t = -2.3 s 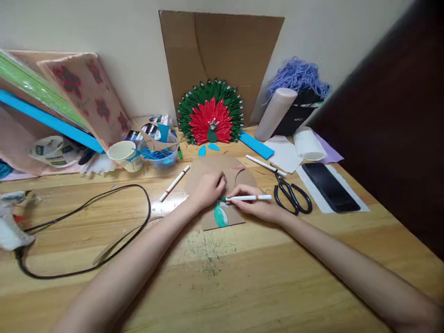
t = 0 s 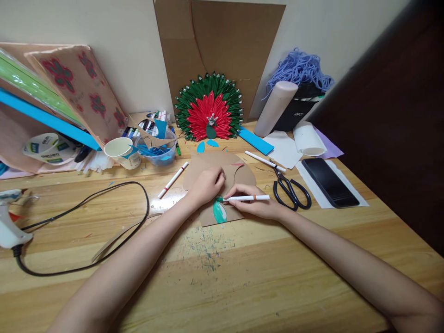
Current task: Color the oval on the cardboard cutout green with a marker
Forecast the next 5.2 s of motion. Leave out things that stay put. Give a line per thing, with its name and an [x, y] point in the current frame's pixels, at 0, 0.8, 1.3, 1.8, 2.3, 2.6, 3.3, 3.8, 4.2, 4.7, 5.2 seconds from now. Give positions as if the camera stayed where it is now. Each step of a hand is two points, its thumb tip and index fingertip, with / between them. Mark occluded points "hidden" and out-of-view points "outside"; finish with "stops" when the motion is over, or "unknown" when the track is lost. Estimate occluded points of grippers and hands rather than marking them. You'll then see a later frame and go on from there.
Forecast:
right hand: [231, 203]/[225, 200] [232, 200]/[228, 198] [233, 202]/[228, 201] [231, 203]/[229, 204] [230, 203]/[228, 202] [230, 200]/[230, 200] [230, 201]/[229, 201] [229, 203]/[229, 204] [230, 206]/[232, 209] [230, 203]/[231, 207] [230, 199]/[230, 203]

